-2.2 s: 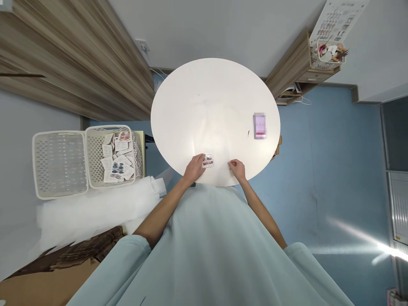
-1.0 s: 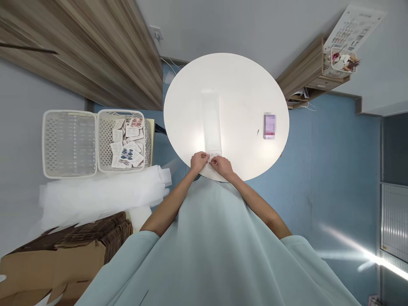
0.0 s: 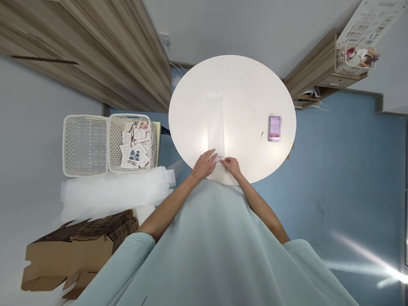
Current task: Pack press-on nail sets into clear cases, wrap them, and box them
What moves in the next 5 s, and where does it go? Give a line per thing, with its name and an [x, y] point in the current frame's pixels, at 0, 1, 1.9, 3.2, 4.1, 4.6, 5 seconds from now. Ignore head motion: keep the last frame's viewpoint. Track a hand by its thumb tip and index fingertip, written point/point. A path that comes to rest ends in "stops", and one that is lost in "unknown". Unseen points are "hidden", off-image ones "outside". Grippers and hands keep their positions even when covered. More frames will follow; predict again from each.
white foam wrap sheet: [215, 129] [216, 138] [216, 132] [216, 137] [216, 135] [218, 131] [217, 142]
left hand: [216, 163]/[218, 155] [212, 169]/[219, 160] [211, 153]/[209, 145] [215, 163]/[215, 150] [210, 150]/[208, 148] [214, 149]/[218, 137] [217, 162]/[217, 151]
right hand: [220, 160]/[222, 163] [227, 167]/[221, 158] [223, 153]/[224, 151] [219, 162]/[217, 151] [222, 151]/[222, 150] [217, 152]/[216, 141] [219, 164]/[216, 154]

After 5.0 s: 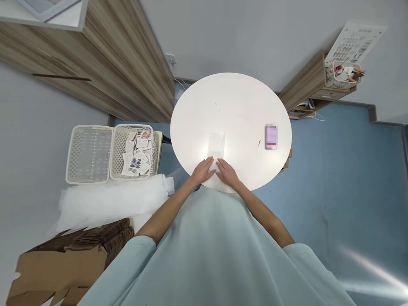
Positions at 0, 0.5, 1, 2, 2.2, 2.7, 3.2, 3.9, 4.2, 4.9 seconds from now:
white foam wrap sheet: [216, 150] [216, 159] [215, 155] [215, 164] [214, 164] [214, 157] [211, 157] [195, 164] stops
left hand: [216, 170]/[216, 159] [215, 177]/[214, 166] [211, 165]/[210, 166] [214, 178]/[216, 167] [215, 173]/[214, 165] [212, 159]/[209, 161] [207, 160]/[201, 159] [191, 168]/[189, 164] [191, 168]/[189, 163] [187, 170]/[187, 165]
right hand: [217, 172]/[215, 162] [218, 177]/[217, 167] [220, 164]/[220, 165] [218, 175]/[216, 166] [218, 172]/[217, 165] [219, 156]/[220, 151] [219, 158]/[216, 153] [199, 175]/[198, 167] [198, 177]/[197, 167] [198, 182]/[198, 171]

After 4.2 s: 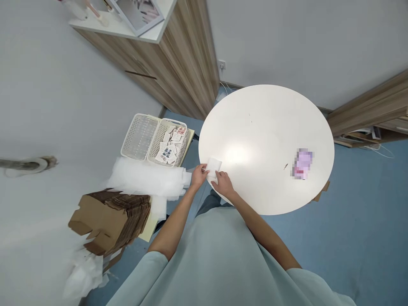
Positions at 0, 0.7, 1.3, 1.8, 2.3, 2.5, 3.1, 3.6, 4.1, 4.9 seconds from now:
brown cardboard mailer box: [98, 221] [98, 221] [98, 221] [99, 222] [99, 222] [97, 223] [36, 240] [173, 188] [252, 175] [250, 172]
left hand: [208, 170]/[208, 165] [204, 172]/[206, 167] [118, 225]/[118, 218] [117, 232]/[123, 226] [114, 231]/[123, 224] [110, 235]/[120, 227] [22, 285]/[5, 279] [177, 220]/[188, 217] [246, 194]/[259, 192] [236, 191]/[240, 182]
right hand: [212, 181]/[214, 172] [210, 187]/[213, 176] [136, 226]/[143, 223] [108, 240]/[108, 238] [131, 232]/[132, 227] [134, 232]/[134, 227] [50, 257]/[61, 234] [198, 209]/[207, 201] [279, 192]/[278, 193] [267, 175]/[272, 167]

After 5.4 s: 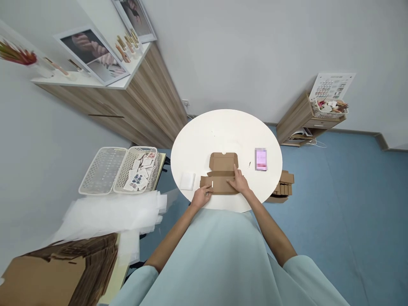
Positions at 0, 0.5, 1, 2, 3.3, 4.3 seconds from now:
left hand: [209, 193]/[214, 193] [209, 189]/[209, 176] [205, 186]/[204, 180] [211, 187]/[213, 188] [212, 189]/[214, 188] [191, 184]/[183, 181]
right hand: [228, 181]/[234, 165] [228, 193]/[233, 173] [228, 191]/[232, 173] [234, 188]/[238, 175] [238, 187]/[237, 188] [240, 190]/[240, 195]

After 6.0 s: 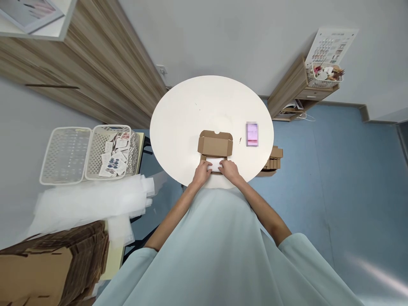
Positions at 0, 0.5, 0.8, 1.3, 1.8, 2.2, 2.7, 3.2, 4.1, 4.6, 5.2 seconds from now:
left hand: [210, 170]/[212, 165] [206, 167]/[210, 163] [201, 165]/[201, 165] [201, 167]/[201, 167] [202, 166]/[200, 167] [197, 152]/[193, 146] [202, 149]/[200, 139] [203, 146]/[195, 131] [204, 167]/[204, 155] [205, 168]/[206, 160] [204, 167]/[205, 160]
right hand: [220, 168]/[220, 165] [222, 166]/[221, 169] [226, 167]/[228, 170] [229, 167]/[228, 169] [225, 166]/[227, 170] [230, 150]/[233, 147] [227, 145]/[231, 139] [229, 144]/[233, 132] [230, 167]/[230, 157] [228, 170]/[227, 163] [230, 167]/[228, 161]

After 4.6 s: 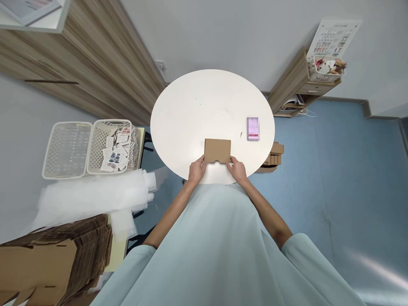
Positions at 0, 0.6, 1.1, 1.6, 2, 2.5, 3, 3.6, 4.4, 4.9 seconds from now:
brown cardboard mailer box: [217, 151] [217, 150] [218, 153] [219, 159] [219, 159] [219, 159] [219, 159] [222, 163] [232, 181] [264, 194]
left hand: [206, 162]/[207, 154] [204, 161]/[205, 155] [205, 157]/[206, 154] [206, 160]/[206, 156] [206, 162]/[205, 156] [207, 162]/[205, 157] [208, 162]/[205, 160] [212, 170]/[210, 170] [226, 196]/[221, 188] [257, 207]/[250, 198]
right hand: [229, 164]/[228, 157] [231, 161]/[229, 155] [232, 157]/[230, 156] [234, 159]/[232, 158] [233, 160]/[232, 155] [233, 160]/[232, 155] [231, 159]/[231, 157] [235, 169]/[235, 168] [251, 187]/[247, 181] [282, 204]/[277, 198]

